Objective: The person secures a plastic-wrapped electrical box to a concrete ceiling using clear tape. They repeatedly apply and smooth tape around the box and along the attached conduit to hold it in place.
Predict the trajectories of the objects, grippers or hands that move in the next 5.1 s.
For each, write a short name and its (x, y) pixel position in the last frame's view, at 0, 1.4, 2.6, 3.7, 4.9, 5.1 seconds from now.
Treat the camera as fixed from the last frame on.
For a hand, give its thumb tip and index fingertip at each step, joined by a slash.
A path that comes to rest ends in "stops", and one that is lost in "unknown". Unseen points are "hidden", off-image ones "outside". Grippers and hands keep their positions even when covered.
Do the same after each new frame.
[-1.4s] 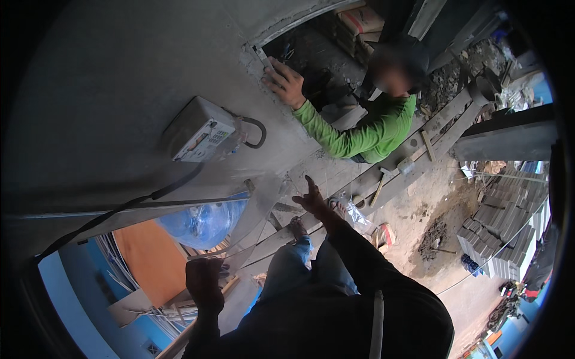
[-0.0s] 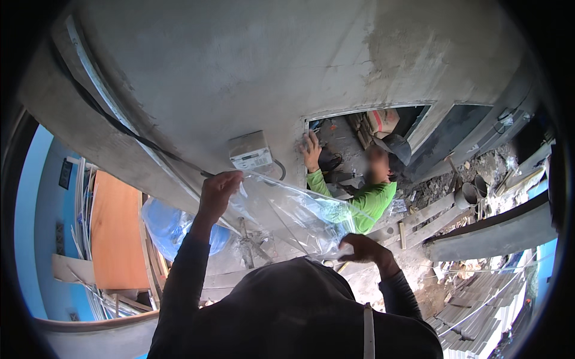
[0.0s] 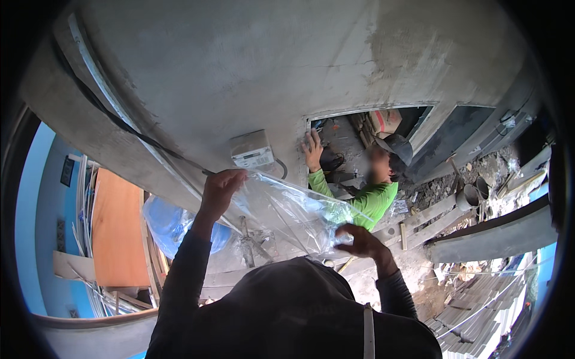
clear plastic sheet: (296, 215) (262, 176) (275, 153) (226, 123) (247, 138) (247, 136)
left hand: (238, 176)/(243, 175) (223, 172)/(230, 176) (188, 173)/(183, 173) (176, 149)/(182, 146) (196, 140)/(195, 143) (196, 148)/(199, 148)
right hand: (341, 244)/(342, 234) (295, 143)/(298, 137) (324, 107)/(326, 116) (210, 76)/(218, 83) (318, 110)/(311, 111) (312, 113)/(303, 112)

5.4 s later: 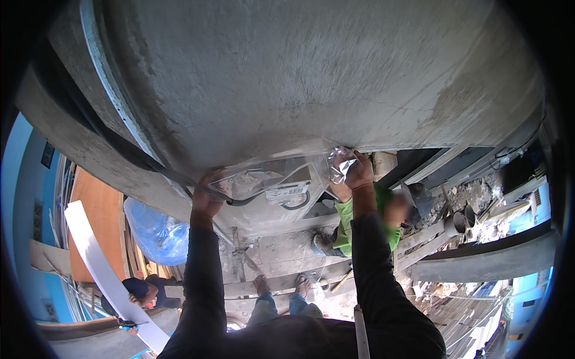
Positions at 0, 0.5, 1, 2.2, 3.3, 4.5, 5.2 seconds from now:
clear plastic sheet: (277, 175) (281, 181) (282, 187) (281, 170) (275, 157) (282, 170) (284, 174)
left hand: (210, 174)/(220, 170) (219, 178)/(223, 182) (224, 189)/(225, 191) (206, 181)/(209, 173) (212, 164)/(202, 160) (219, 162)/(212, 159) (229, 173)/(225, 173)
right hand: (354, 152)/(345, 151) (353, 162)/(345, 163) (350, 165)/(351, 163) (364, 156)/(359, 146) (353, 144)/(356, 141) (349, 138)/(349, 139) (338, 158)/(338, 154)

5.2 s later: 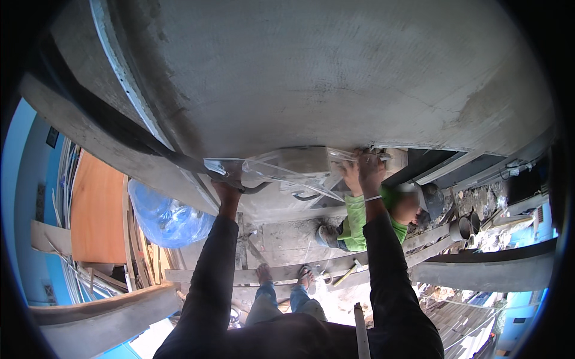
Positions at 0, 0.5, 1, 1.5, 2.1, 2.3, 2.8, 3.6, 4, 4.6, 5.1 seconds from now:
clear plastic sheet: (296, 172) (293, 176) (297, 180) (304, 178) (305, 177) (304, 180) (301, 185) (297, 183) (298, 182) (293, 183) (291, 183)
left hand: (239, 166)/(234, 166) (241, 175)/(237, 172) (241, 206)/(235, 202) (266, 177)/(253, 157) (295, 192)/(281, 196) (297, 204)/(277, 197) (259, 163)/(257, 156) (258, 164)/(259, 162) (257, 167)/(258, 160) (253, 165)/(257, 169) (252, 167)/(255, 172)
right hand: (354, 160)/(354, 156) (359, 166)/(361, 158) (357, 200)/(362, 196) (346, 190)/(353, 173) (327, 212)/(330, 208) (326, 214)/(329, 211) (336, 156)/(332, 157) (328, 158)/(327, 164) (329, 153)/(326, 160) (326, 153)/(324, 161) (321, 169)/(321, 174)

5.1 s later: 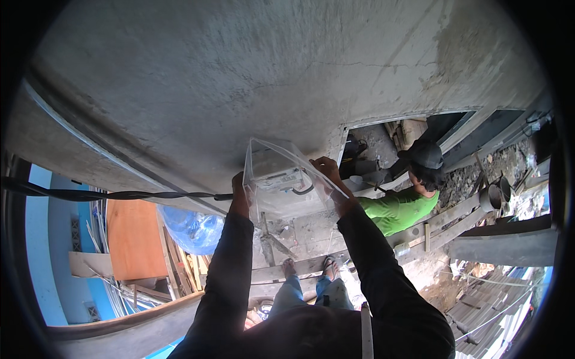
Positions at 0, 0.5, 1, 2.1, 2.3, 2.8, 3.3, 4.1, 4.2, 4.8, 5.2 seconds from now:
clear plastic sheet: (283, 180) (278, 175) (277, 177) (289, 174) (295, 168) (296, 172) (290, 169) (287, 172) (282, 168) (272, 166) (276, 165)
left hand: (243, 171)/(247, 175) (253, 181)/(233, 167) (241, 189)/(242, 177) (259, 208)/(247, 204) (276, 186)/(264, 177) (291, 176)/(296, 160) (293, 173)/(297, 160) (281, 171)/(296, 150) (272, 175)/(281, 150) (246, 172)/(235, 161) (254, 166)/(244, 161)
right hand: (308, 161)/(311, 166) (312, 166)/(317, 142) (314, 159)/(312, 155) (326, 179)/(325, 174) (326, 182)/(326, 177) (327, 159)/(332, 142) (313, 169)/(315, 165) (283, 186)/(284, 180) (283, 183)/(284, 177) (292, 177)/(294, 172) (293, 176)/(300, 167)

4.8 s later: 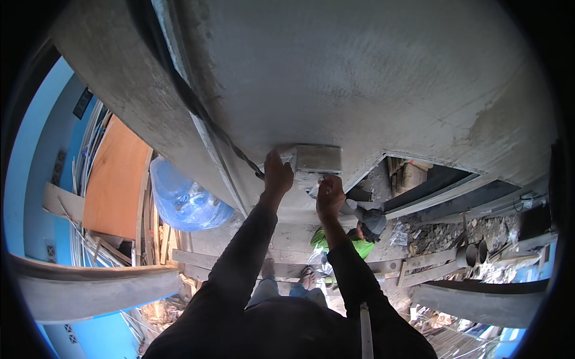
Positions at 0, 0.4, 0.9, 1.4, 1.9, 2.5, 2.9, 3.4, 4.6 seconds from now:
left hand: (285, 163)/(279, 150) (292, 160)/(285, 153) (291, 169)/(291, 163) (299, 184)/(298, 178) (308, 181)/(304, 182) (314, 188)/(304, 181) (307, 180)/(300, 179) (307, 178)/(300, 180) (294, 177)/(286, 172)
right hand: (324, 182)/(327, 178) (327, 181)/(336, 175) (328, 181)/(331, 166) (328, 181)/(332, 166) (320, 180)/(336, 163) (321, 191)/(328, 168) (318, 189)/(323, 167) (314, 188)/(309, 176) (318, 303)/(319, 301)

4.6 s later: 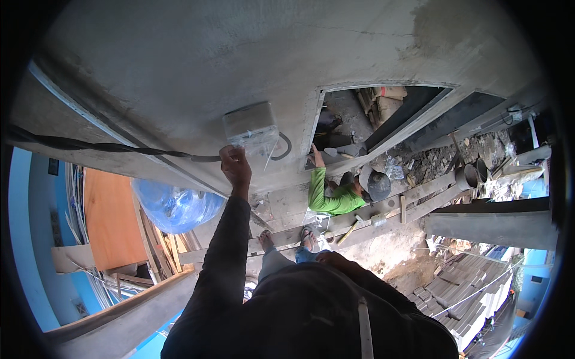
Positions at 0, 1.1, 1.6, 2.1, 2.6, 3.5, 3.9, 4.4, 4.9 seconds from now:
clear plastic sheet: (252, 133) (215, 123) (250, 128) (244, 118) (242, 122) (238, 132) (221, 136) (225, 131) (240, 136)
roll of clear tape: (378, 220) (378, 220) (378, 220) (378, 220) (369, 218) (267, 101) (261, 90) (273, 84) (303, 91)
left hand: (241, 148)/(232, 146) (211, 136)/(198, 136) (238, 138)/(219, 134) (232, 127)/(214, 124) unknown
right hand: (317, 265)/(317, 262) (333, 246)/(334, 247) (326, 233)/(328, 233) (345, 247)/(350, 247) (361, 227)/(359, 227) (237, 176)/(249, 167) (224, 160)/(236, 156) (224, 158)/(239, 156) (253, 154)/(269, 150)

